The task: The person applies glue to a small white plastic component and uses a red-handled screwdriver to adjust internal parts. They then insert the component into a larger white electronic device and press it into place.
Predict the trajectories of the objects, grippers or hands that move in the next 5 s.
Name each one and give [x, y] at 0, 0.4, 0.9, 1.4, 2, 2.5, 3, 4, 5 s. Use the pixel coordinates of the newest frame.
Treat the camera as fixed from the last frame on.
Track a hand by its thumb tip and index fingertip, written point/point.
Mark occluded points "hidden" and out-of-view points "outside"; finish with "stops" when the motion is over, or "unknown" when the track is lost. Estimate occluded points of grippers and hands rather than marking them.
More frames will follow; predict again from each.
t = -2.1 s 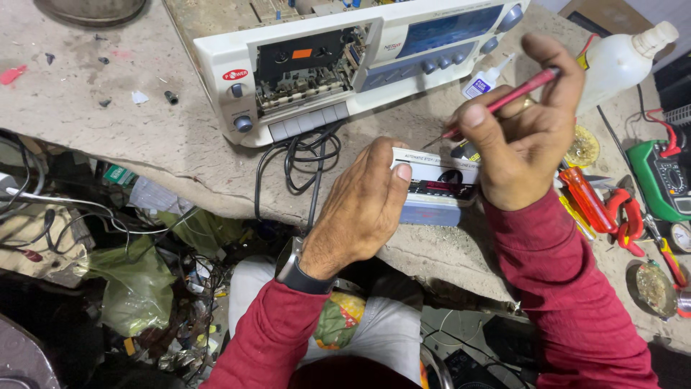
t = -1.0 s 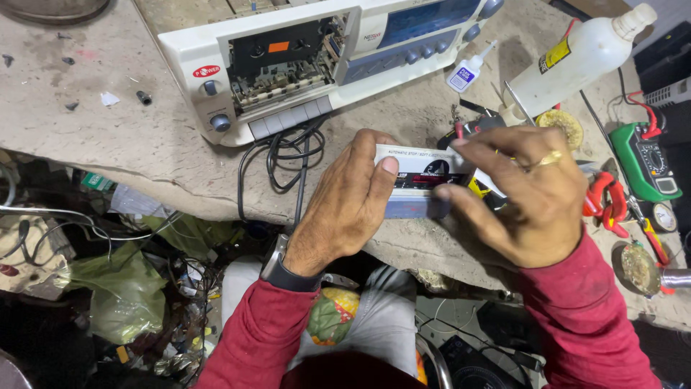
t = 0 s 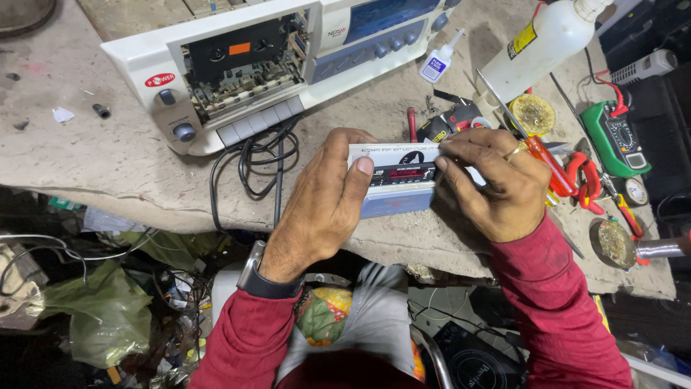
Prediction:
left hand: [366, 159]/[365, 144] [364, 167]/[369, 146] [376, 185]/[370, 144] [376, 188]/[370, 145] [388, 184]/[367, 144] [374, 171]/[370, 152] [370, 173]/[369, 155] [375, 178]/[381, 156] [373, 172]/[378, 154]
right hand: [445, 161]/[449, 145] [444, 166]/[451, 153] [467, 160]/[470, 153] [458, 152]/[460, 150] [464, 159]/[458, 151] [445, 169]/[442, 156] [457, 161]/[446, 149] [453, 161]/[445, 151] [451, 164]/[442, 151]

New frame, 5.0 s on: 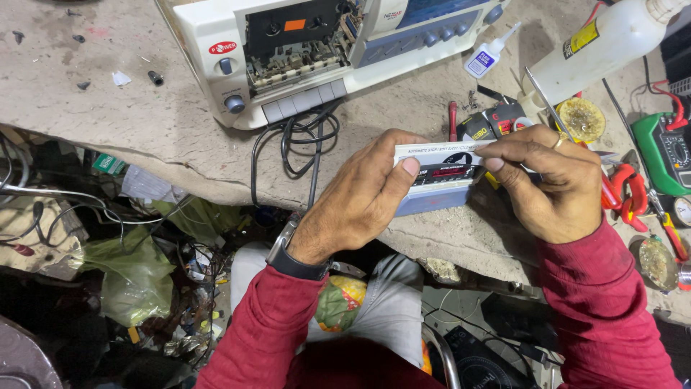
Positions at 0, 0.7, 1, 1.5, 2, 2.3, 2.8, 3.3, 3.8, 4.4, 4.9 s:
white and blue cassette door with black module: [438, 176] [433, 176] [433, 175] [435, 176] [434, 174] [436, 172] [439, 168] [436, 170] [436, 165] [422, 165] [426, 163]
left hand: [415, 161]/[419, 144] [411, 161]/[420, 145] [413, 160]/[424, 145] [414, 159]/[428, 143] [410, 156]/[425, 141] [414, 156]/[429, 140] [409, 149]/[411, 130] [397, 148]/[402, 138] [405, 163]/[407, 130] [397, 165]/[400, 125] [400, 165]/[407, 130]
right hand: [493, 162]/[486, 147] [491, 161]/[477, 145] [489, 159]/[479, 147] [487, 170]/[472, 149] [490, 154]/[495, 125] [486, 157]/[478, 135] [489, 153]/[483, 138] [486, 157]/[482, 142] [494, 147]/[497, 119] [401, 193]/[395, 139] [418, 188]/[397, 139]

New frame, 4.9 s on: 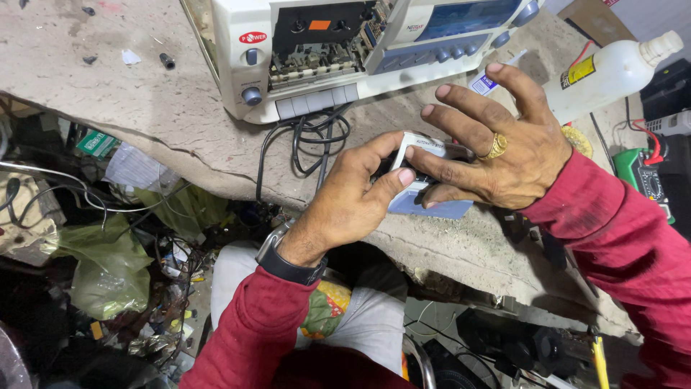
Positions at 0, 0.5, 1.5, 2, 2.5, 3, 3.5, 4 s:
white and blue cassette door with black module: [435, 176] [432, 177] [438, 186] [442, 186] [445, 184] [440, 176] [440, 169] [455, 188]
left hand: [410, 176]/[419, 142] [411, 177]/[422, 144] [418, 169]/[431, 154] [421, 156]/[426, 149] [416, 136]/[430, 141] [400, 128]/[416, 120] [406, 155]/[406, 111] [475, 174]/[491, 133]
right hand: [425, 200]/[410, 150] [421, 195]/[417, 147] [451, 168]/[450, 149] [485, 172]/[485, 154] [510, 173]/[498, 154] [497, 177]/[498, 146] [494, 164]/[494, 138] [503, 176]/[494, 158]

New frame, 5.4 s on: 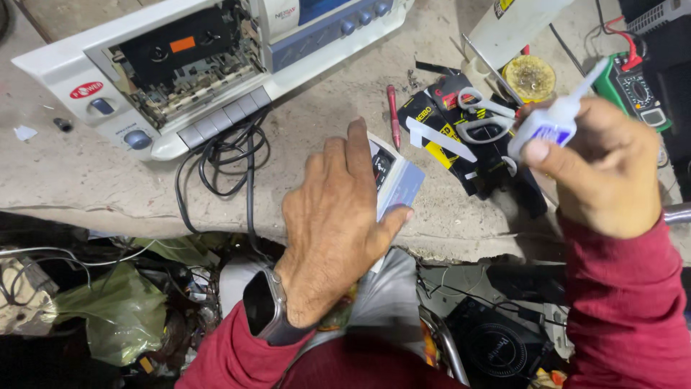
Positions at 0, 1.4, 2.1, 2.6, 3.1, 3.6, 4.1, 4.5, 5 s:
white and blue cassette door with black module: [389, 189] [399, 165] [396, 163] [395, 167] [396, 167] [396, 167] [395, 167] [398, 166] [402, 154]
small glue bottle with blue label: [547, 128] [445, 129] [415, 118] [410, 115] [407, 115] [408, 115] [408, 115] [421, 109] [494, 67]
left hand: [414, 222]/[358, 117] [349, 155]/[362, 133] [340, 150]/[356, 133] [340, 148]/[360, 134] [341, 150]/[361, 135] [341, 150]/[363, 137] [341, 149]/[364, 134] [343, 150]/[364, 134] [341, 149]/[359, 131]
right hand: [530, 144]/[530, 125] [440, 148]/[441, 108] [415, 138]/[408, 102] [411, 137]/[402, 105] [409, 135]/[399, 106] [409, 135]/[399, 109] [410, 134]/[401, 107] [422, 130]/[414, 99] [503, 81]/[502, 58]

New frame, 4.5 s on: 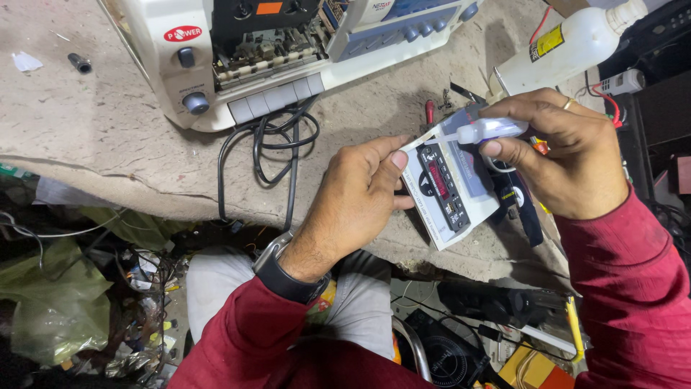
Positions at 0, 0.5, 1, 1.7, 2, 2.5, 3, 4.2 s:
white and blue cassette door with black module: [451, 179] [454, 169] [454, 166] [442, 169] [429, 157] [407, 173] [425, 142] [423, 135]
small glue bottle with blue label: [490, 130] [561, 107] [503, 72] [472, 69] stops
left hand: [404, 152]/[417, 141] [397, 151]/[412, 137] [395, 149]/[408, 136] [388, 151]/[400, 136] [366, 167]/[368, 141] [351, 204]/[341, 178] [352, 169]/[343, 140] [376, 109]/[378, 95]
right hand: [486, 150]/[484, 119] [569, 121]/[566, 100] [492, 80]/[505, 58] [505, 69]/[525, 48] [565, 137]/[567, 129] [484, 184]/[471, 157] [478, 157]/[483, 150] [452, 121]/[459, 111]

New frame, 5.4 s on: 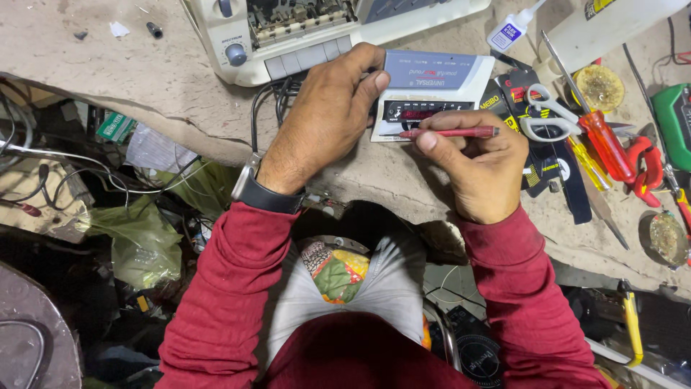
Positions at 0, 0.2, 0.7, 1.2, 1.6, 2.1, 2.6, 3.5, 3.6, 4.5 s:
small red-handled screwdriver: [447, 133] [444, 132] [445, 126] [448, 121] [448, 125] [452, 120] [455, 119] [443, 116] stops
left hand: [386, 76]/[383, 62] [386, 77]/[382, 63] [387, 80]/[383, 65] [387, 89]/[385, 65] [386, 126]/[382, 64] [383, 127]/[381, 57] [385, 126]/[380, 55] [380, 136]/[383, 57] stops
right hand: [426, 141]/[436, 129] [425, 137]/[434, 126] [426, 130]/[434, 121] [429, 124]/[434, 119] [432, 127]/[438, 121] [437, 121]/[440, 117] [439, 121]/[444, 116] [424, 121]/[433, 112] stops

